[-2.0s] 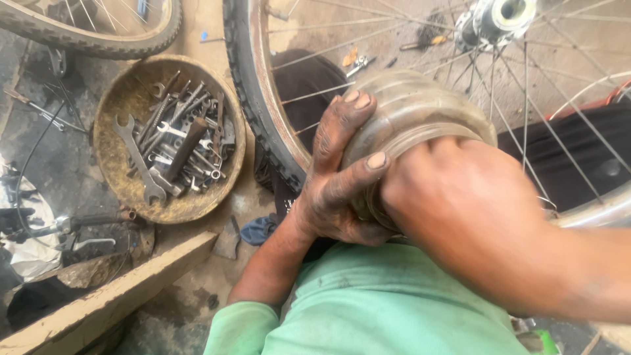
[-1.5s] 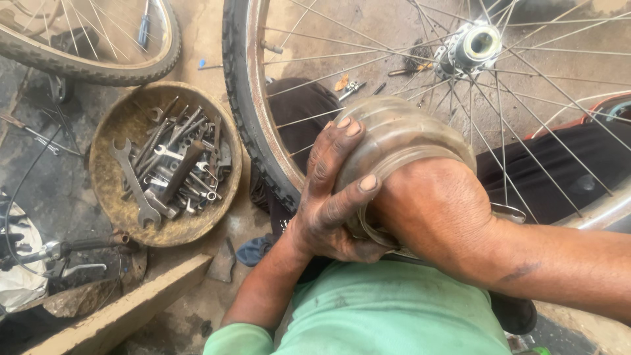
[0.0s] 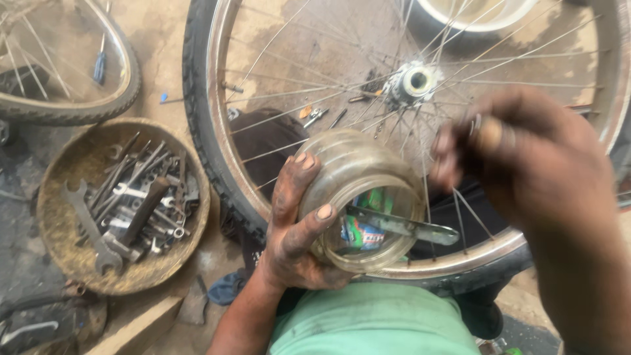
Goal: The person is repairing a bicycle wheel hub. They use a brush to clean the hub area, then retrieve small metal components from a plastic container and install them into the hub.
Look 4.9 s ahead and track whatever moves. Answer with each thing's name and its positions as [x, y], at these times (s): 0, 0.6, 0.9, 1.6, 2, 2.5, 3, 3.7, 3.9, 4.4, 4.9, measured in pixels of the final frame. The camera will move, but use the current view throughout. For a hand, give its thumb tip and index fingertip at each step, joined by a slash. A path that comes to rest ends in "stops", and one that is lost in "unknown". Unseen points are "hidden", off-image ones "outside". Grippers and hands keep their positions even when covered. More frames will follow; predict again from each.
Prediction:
translucent ribbed plastic jar: [361, 200] [357, 194] [356, 192] [356, 199] [357, 199] [354, 198] [355, 199] [359, 200] [363, 201] [373, 201] [375, 189]
small steel bearing balls: [476, 123] [444, 100] [442, 96] hidden hidden [490, 49] [455, 59] hidden hidden hidden hidden
left hand: [364, 275]/[329, 211] [360, 276]/[330, 206] [366, 269]/[328, 205] [365, 275]/[332, 214] [366, 273]/[332, 213] [366, 276]/[331, 214] [365, 276]/[330, 215] [372, 279]/[335, 220] [370, 283]/[336, 219] [375, 279]/[338, 215] [375, 284]/[347, 215]
right hand: [466, 133]/[453, 139] [454, 101]/[434, 101] [455, 101]/[440, 102] [432, 87]/[417, 80] [466, 75]/[431, 75] [505, 37]/[491, 36] [458, 58]/[451, 50] [455, 88]/[447, 78] [463, 99]/[446, 87] [423, 261]/[385, 215] [378, 232]/[378, 225]

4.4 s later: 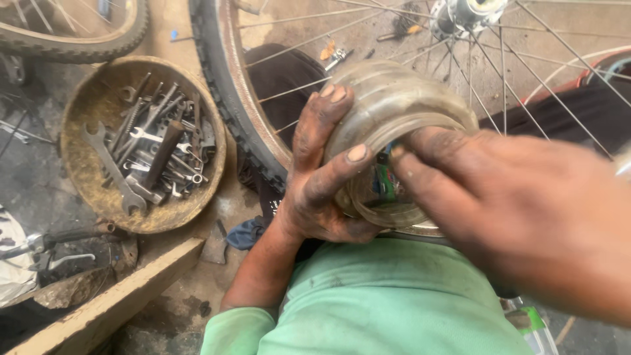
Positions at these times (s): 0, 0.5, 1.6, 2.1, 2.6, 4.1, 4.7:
translucent ribbed plastic jar: [402, 144] [406, 129] [387, 140] [390, 144] [388, 147] [401, 144] [405, 152]
left hand: [395, 229]/[364, 155] [394, 233]/[373, 155] [392, 218]/[365, 151] [396, 220]/[368, 155] [396, 229]/[365, 160] [399, 228]/[376, 166] [397, 226]/[381, 169]
right hand: [451, 210]/[413, 159] [400, 183]/[401, 175] [546, 4]/outside outside [474, 12]/[475, 11] [426, 194]/[413, 158] [424, 210]/[405, 164]

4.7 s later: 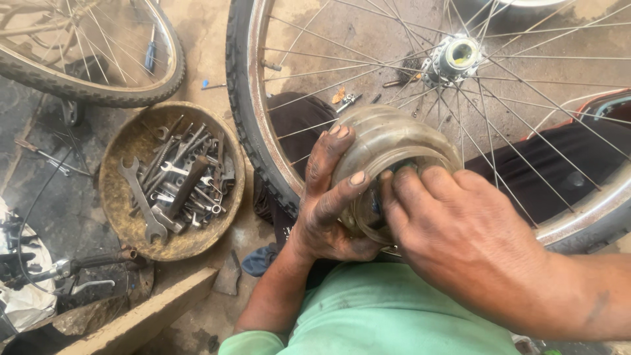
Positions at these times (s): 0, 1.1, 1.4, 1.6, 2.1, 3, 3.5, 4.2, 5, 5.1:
translucent ribbed plastic jar: [392, 168] [393, 172] [368, 170] [385, 177] [397, 173] [400, 167] [416, 161] [427, 168] [409, 169] [410, 165]
flat metal strip with holes: hidden hidden [381, 188] [397, 191] hidden hidden hidden hidden hidden hidden
left hand: [392, 237]/[366, 179] [392, 242]/[358, 181] [359, 235]/[311, 159] [376, 248]/[336, 176] [388, 250]/[355, 186] [381, 270]/[360, 195] [406, 254]/[402, 181] [419, 262]/[436, 187] [401, 246]/[413, 185] [401, 249]/[411, 184]
right hand: [416, 222]/[397, 179] [409, 242]/[387, 193] [414, 246]/[403, 207] [425, 233]/[413, 197] [414, 246]/[389, 193] [372, 234]/[365, 231] [380, 214]/[377, 209] [385, 208]/[371, 184] [367, 210]/[351, 184] [365, 209]/[350, 184]

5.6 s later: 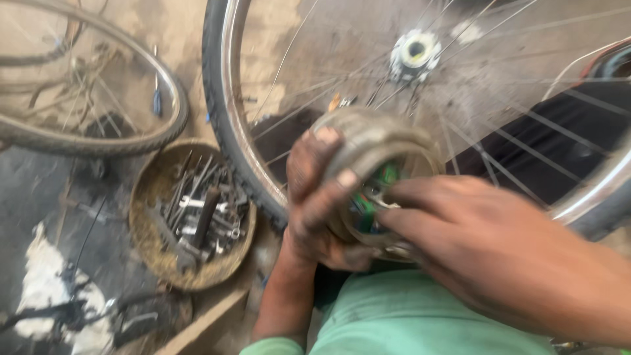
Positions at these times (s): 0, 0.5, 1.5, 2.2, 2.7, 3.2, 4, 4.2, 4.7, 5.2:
translucent ribbed plastic jar: [377, 177] [381, 182] [385, 189] [381, 181] [376, 181] [374, 182] [368, 193] [371, 191] [370, 185] [365, 188]
flat metal strip with holes: [383, 202] [411, 218] hidden hidden hidden hidden hidden [397, 217] [405, 220] [410, 217]
left hand: [381, 255]/[352, 181] [378, 269]/[340, 182] [386, 279]/[334, 171] [385, 282]/[337, 173] [383, 286]/[335, 179] [385, 283]/[334, 178] [379, 279]/[326, 179] [382, 281]/[328, 178] [380, 283]/[328, 173] [345, 283]/[306, 162]
right hand: [416, 254]/[395, 217] [442, 228]/[430, 197] [425, 240]/[396, 192] [367, 213]/[359, 197] [367, 209]/[353, 188] [369, 209]/[351, 185] [425, 257]/[414, 231] [450, 268]/[416, 223] [453, 191]/[445, 127] [415, 186]/[388, 118]

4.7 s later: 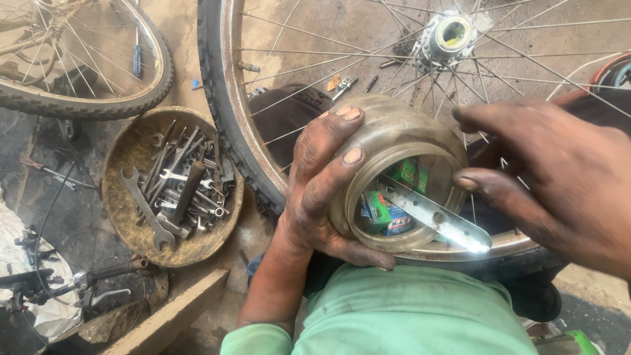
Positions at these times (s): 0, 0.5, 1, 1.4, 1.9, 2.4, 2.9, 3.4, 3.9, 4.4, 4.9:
translucent ribbed plastic jar: [396, 173] [386, 175] [392, 179] [392, 145] [406, 135] [410, 143] [409, 142] [423, 148] [421, 146] stops
flat metal strip with holes: [434, 214] [434, 210] [414, 187] [399, 168] [402, 200] [404, 202] [466, 208] [437, 155] [448, 165] [427, 186] [432, 179]
left hand: [392, 276]/[356, 156] [356, 275]/[329, 141] [409, 222]/[317, 160] [410, 207]/[345, 156] [396, 176]/[381, 186] [394, 182]/[379, 194] [412, 193]/[348, 173] [408, 189]/[371, 190] [410, 189]/[364, 187] [406, 185]/[362, 184] [394, 179]/[362, 183]
right hand: [470, 184]/[468, 115] [434, 176]/[414, 100] [423, 129]/[338, 97] [460, 134]/[450, 91] [398, 250]/[390, 187] [468, 225]/[486, 192] [516, 260]/[514, 224] [466, 186]/[469, 164] [491, 192]/[485, 178] [471, 209]/[458, 196] [491, 200]/[479, 173]

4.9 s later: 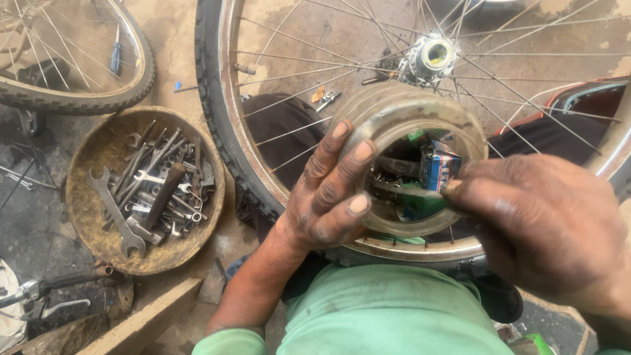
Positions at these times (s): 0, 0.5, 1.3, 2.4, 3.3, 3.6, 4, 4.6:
translucent ribbed plastic jar: [412, 158] [426, 170] [431, 175] [423, 173] [425, 167] [427, 177] [425, 175] [421, 177]
flat metal strip with holes: [424, 193] [437, 174] [430, 210] [432, 169] hidden hidden hidden hidden
left hand: [382, 192]/[362, 193] [388, 193]/[371, 194] [405, 219]/[375, 186] [408, 233]/[370, 181] [407, 236]/[366, 181] [408, 241]/[372, 184] stops
right hand: [475, 215]/[469, 189] [477, 196]/[483, 177] [488, 265]/[456, 226] [480, 212]/[462, 188] [412, 212]/[420, 194] [398, 217]/[385, 203] [392, 221]/[378, 214] [384, 219]/[377, 209]

